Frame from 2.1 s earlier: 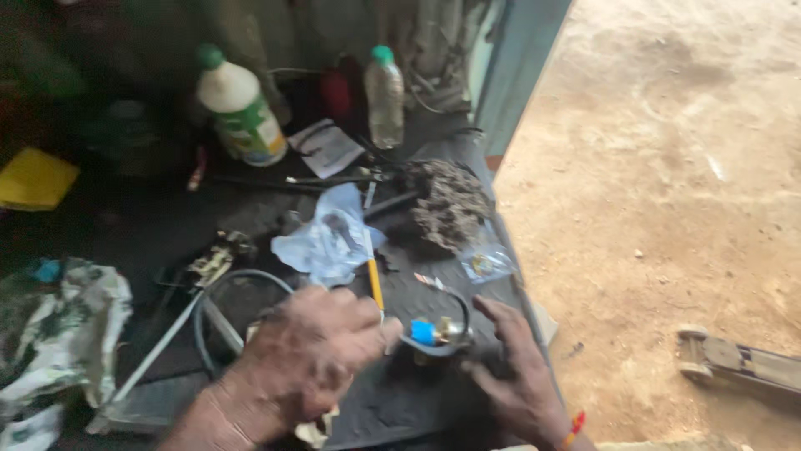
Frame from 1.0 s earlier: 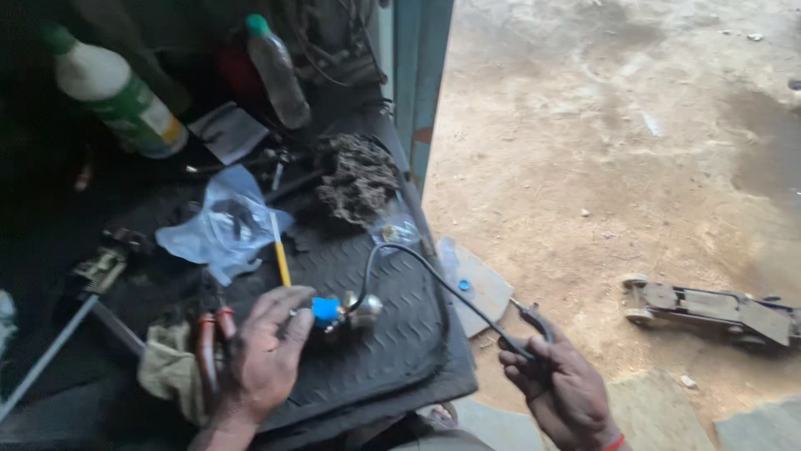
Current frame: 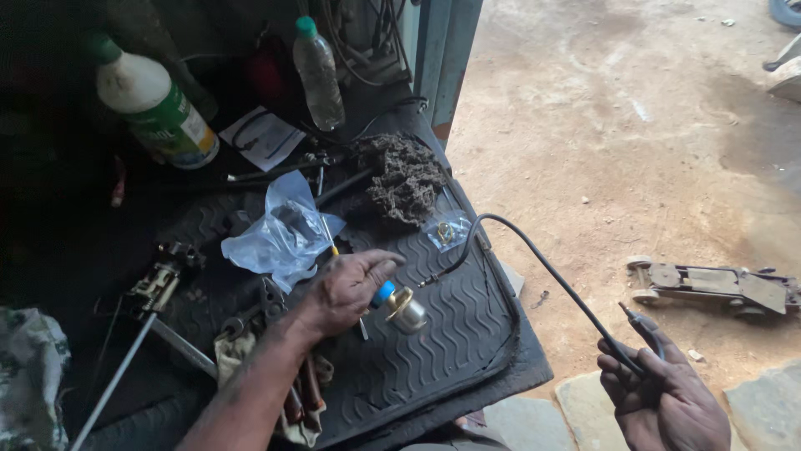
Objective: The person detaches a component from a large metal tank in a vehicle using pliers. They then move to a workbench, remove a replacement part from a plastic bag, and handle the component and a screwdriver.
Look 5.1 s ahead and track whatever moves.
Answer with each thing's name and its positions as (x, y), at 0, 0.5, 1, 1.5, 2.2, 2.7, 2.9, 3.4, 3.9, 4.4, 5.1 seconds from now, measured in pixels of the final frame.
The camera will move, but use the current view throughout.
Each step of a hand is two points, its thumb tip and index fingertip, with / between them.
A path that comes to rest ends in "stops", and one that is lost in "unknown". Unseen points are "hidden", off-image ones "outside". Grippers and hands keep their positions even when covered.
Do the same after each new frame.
bent black pipe with metal end fittings: (551, 268) (539, 284) (509, 281) (508, 283) (393, 240) (395, 251) stops
brass and silver solenoid valve with blue coil: (398, 304) (381, 322) (380, 333) (382, 333) (392, 346) (446, 364) (474, 388) (481, 375) (502, 365) (527, 362) (508, 343)
left hand: (392, 266)/(401, 262) (371, 313)/(386, 272) (369, 328)/(387, 281) (399, 369)/(380, 279) (380, 369)/(387, 329) (414, 366)/(427, 332) (455, 382)/(471, 344) (488, 374)/(498, 334) (516, 364)/(513, 318) (551, 360)/(563, 327) (541, 337)/(522, 286)
right hand: (654, 352)/(641, 322) (632, 352)/(621, 321) (599, 331)/(584, 303) (597, 336)/(584, 305) (464, 293)/(470, 261) (472, 368)/(466, 325) (489, 396)/(468, 354) (512, 374)/(473, 342) (540, 358)/(492, 339) (554, 356)/(508, 333) (540, 371)/(502, 332)

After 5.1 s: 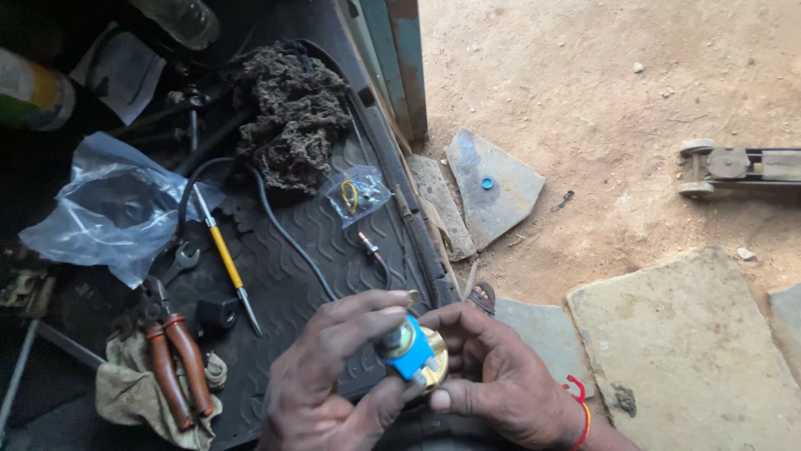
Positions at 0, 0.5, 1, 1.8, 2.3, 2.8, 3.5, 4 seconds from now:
bent black pipe with metal end fittings: (282, 231) (282, 231) (282, 231) (282, 231) (282, 231) (279, 233) (420, 275) (428, 259)
brass and silver solenoid valve with blue coil: (416, 353) (436, 348) (406, 363) (317, 420) (299, 384) (283, 356) (281, 333) (277, 365)
left hand: (418, 387)/(394, 317) (406, 359)/(427, 303) (394, 396)/(383, 306) outside/(314, 349) outside/(322, 341) (301, 396)/(304, 322) (304, 367)/(297, 311) (311, 384)/(284, 334)
right hand: (438, 404)/(415, 334) (438, 398)/(421, 319) (457, 375)/(412, 371) outside/(347, 423) (343, 431)/(339, 400) (333, 315)/(343, 287) (503, 335)/(508, 318) (508, 314)/(511, 298)

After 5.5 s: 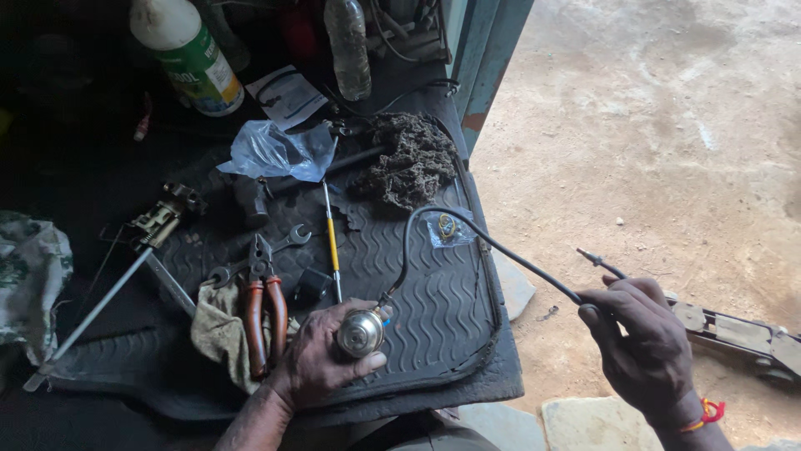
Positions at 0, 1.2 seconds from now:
brass and silver solenoid valve with blue coil: (362, 332) (369, 351)
left hand: (383, 362)/(382, 312) (383, 382)/(378, 312)

